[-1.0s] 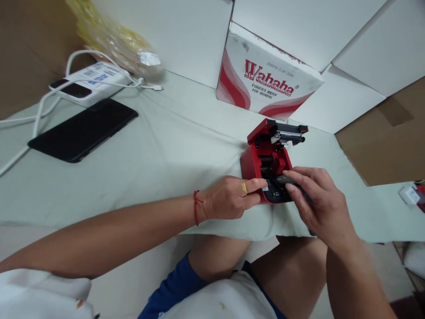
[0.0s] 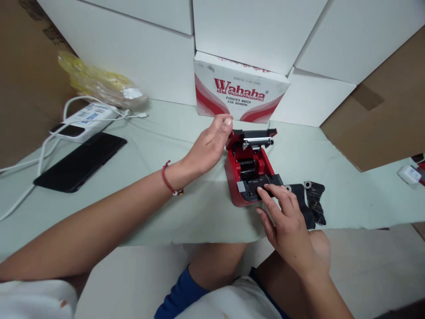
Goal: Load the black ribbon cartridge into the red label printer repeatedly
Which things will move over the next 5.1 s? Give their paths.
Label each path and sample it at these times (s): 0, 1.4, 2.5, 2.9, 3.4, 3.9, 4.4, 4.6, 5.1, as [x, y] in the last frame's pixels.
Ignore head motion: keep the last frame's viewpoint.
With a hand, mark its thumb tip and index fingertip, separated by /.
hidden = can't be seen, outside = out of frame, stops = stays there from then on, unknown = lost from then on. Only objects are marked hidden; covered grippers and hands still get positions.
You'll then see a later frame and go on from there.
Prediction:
glossy black ribbon roll: [247, 167] [242, 169] [282, 194] [279, 215] stops
matte black ribbon roll: [299, 198] [299, 198] [299, 198] [295, 193] [260, 186] [214, 177] [211, 170] [215, 172] [190, 175]
left hand: [229, 119]/[236, 120] [224, 199]/[232, 204] [225, 196]/[228, 207] [224, 197]/[227, 208] [226, 200]/[231, 206] [228, 200]/[234, 204] stops
right hand: [262, 210]/[256, 189] [267, 184]/[260, 175] [287, 187]/[281, 183] [301, 190]/[293, 184] unknown

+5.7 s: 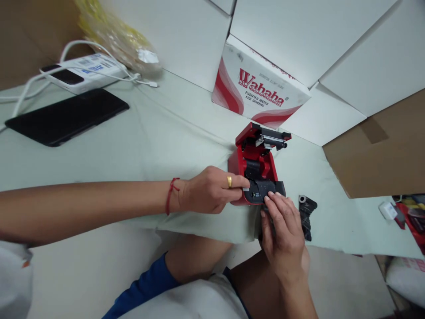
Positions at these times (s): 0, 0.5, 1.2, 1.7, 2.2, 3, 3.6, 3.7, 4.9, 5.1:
matte black ribbon roll: [253, 169] [254, 170] [264, 189] [263, 189] [256, 171] [320, 205] [291, 202] stops
crinkled black ribbon roll: [306, 209] [306, 209] [306, 209] [306, 209] [306, 209] [306, 209] [308, 205] [307, 204] [248, 165] [248, 167]
left hand: [230, 190]/[234, 198] [263, 130]/[265, 120] [238, 187]/[254, 185] [230, 186]/[249, 188] [233, 193]/[247, 195] [237, 176]/[220, 187] [223, 172]/[236, 178] [223, 174]/[228, 185] [236, 193]/[236, 199] [234, 193]/[238, 198]
right hand: [267, 216]/[263, 197] [267, 216]/[261, 197] [265, 215]/[260, 196] [266, 218]/[261, 198] [275, 186]/[267, 174] [321, 211]/[313, 201] [310, 203]/[304, 195] [306, 204]/[301, 196] [260, 180]/[252, 167] [267, 214]/[259, 197]

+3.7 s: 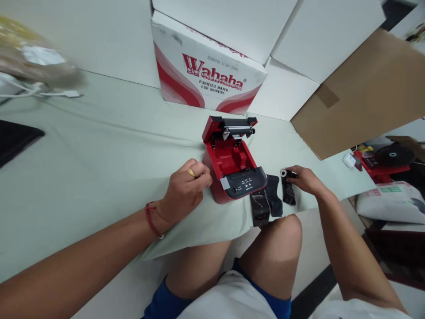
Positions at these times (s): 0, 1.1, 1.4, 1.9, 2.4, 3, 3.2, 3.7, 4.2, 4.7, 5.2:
glossy black ribbon roll: [260, 207] [260, 207] [260, 207] [260, 207] [260, 207] [260, 207] [260, 207] [260, 207] [260, 207] [260, 207] [281, 188]
crinkled black ribbon roll: [289, 178] [212, 166] [214, 167] [225, 165] [243, 184] [242, 185] [241, 184] [226, 166] [280, 154] [287, 180] hidden
left hand: [198, 179]/[207, 189] [217, 195]/[220, 200] [216, 195]/[222, 198] [208, 153]/[215, 148] [218, 166]/[227, 158] [218, 200]/[220, 201] [218, 193]/[217, 198] [216, 191]/[215, 204] [214, 194]/[217, 203] stops
right hand: [288, 179]/[282, 173] [239, 173]/[227, 163] [254, 204]/[241, 191] [252, 204]/[243, 190] [251, 205]/[243, 191] [251, 207]/[245, 192] [249, 206]/[244, 192] [243, 164]/[236, 163] [281, 164]/[274, 151] [280, 170]/[276, 168] [281, 184]/[268, 179]

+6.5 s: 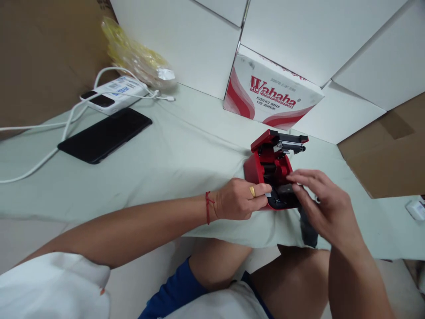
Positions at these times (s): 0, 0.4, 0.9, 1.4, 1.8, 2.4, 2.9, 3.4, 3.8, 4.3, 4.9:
red and black label printer: [271, 171] [274, 172] [279, 174] [283, 178] [283, 182] [273, 174] [270, 173] [277, 174] [278, 173] [279, 174] [271, 171]
glossy black ribbon roll: [268, 171] [270, 171] [275, 173] [290, 196] [291, 198] [276, 177] [272, 172] [328, 192] [300, 224] stops
matte black ribbon roll: [312, 205] [312, 205] [312, 205] [312, 205] [312, 205] [312, 205] [312, 205] [312, 205] [312, 205] [328, 218] [269, 170]
left hand: [259, 198]/[258, 205] [259, 197]/[258, 204] [279, 127]/[278, 121] [269, 186]/[277, 183] [258, 196]/[257, 205] [251, 199]/[252, 208] stops
right hand: [294, 188]/[284, 179] [287, 221]/[283, 205] [280, 222]/[282, 202] [281, 223]/[279, 204] [284, 223]/[281, 203] [299, 206]/[293, 186] [275, 173]/[270, 167] [324, 193]/[316, 186] [316, 191]/[311, 191] [329, 217]/[315, 208] [280, 173]/[268, 165]

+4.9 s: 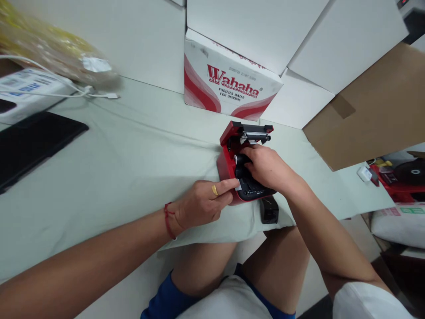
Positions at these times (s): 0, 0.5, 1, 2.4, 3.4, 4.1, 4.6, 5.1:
red and black label printer: [240, 164] [243, 167] [252, 167] [247, 170] [250, 165] [249, 167] [245, 165] [238, 167]
matte black ribbon roll: [242, 163] [240, 166] [249, 167] [247, 173] [300, 191] [288, 200] stops
crinkled black ribbon roll: [303, 197] [303, 197] [303, 197] [303, 197] hidden [297, 185] [289, 190] [239, 163]
left hand: [221, 195]/[226, 205] [223, 194]/[229, 203] [225, 135]/[228, 134] [219, 196]/[225, 207] [219, 197]/[223, 208] [220, 198]/[223, 207] [220, 199]/[228, 206] [221, 199]/[229, 205]
right hand: [251, 165]/[240, 158] [258, 179]/[247, 173] [258, 214]/[253, 191] [260, 212]/[254, 194] [301, 192]/[291, 188] [298, 184]/[291, 177] [296, 193]/[275, 184] [246, 164]/[235, 158]

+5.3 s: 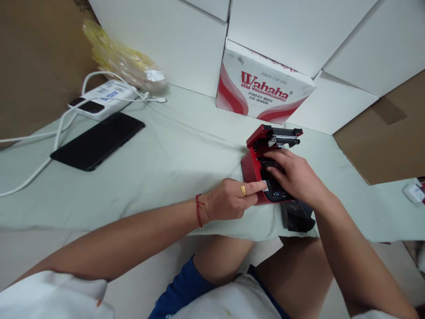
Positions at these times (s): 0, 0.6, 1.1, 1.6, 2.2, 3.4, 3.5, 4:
red and black label printer: [264, 167] [279, 170] [281, 173] [280, 175] [278, 174] [273, 166] stops
crinkled black ribbon roll: [267, 167] [271, 170] [273, 170] [284, 187] [283, 188] [348, 205] [332, 201] [323, 224]
left hand: [247, 197]/[253, 203] [253, 177]/[258, 182] [283, 134]/[282, 122] [264, 176]/[270, 177] [249, 190]/[260, 198] [247, 196]/[250, 204] [246, 196]/[248, 204] [248, 190]/[254, 197]
right hand: [272, 170]/[262, 161] [280, 219]/[282, 200] [281, 218]/[281, 198] [281, 218]/[281, 198] [285, 216]/[279, 199] [341, 192]/[336, 186] [332, 189]/[327, 183] [299, 193]/[292, 191]

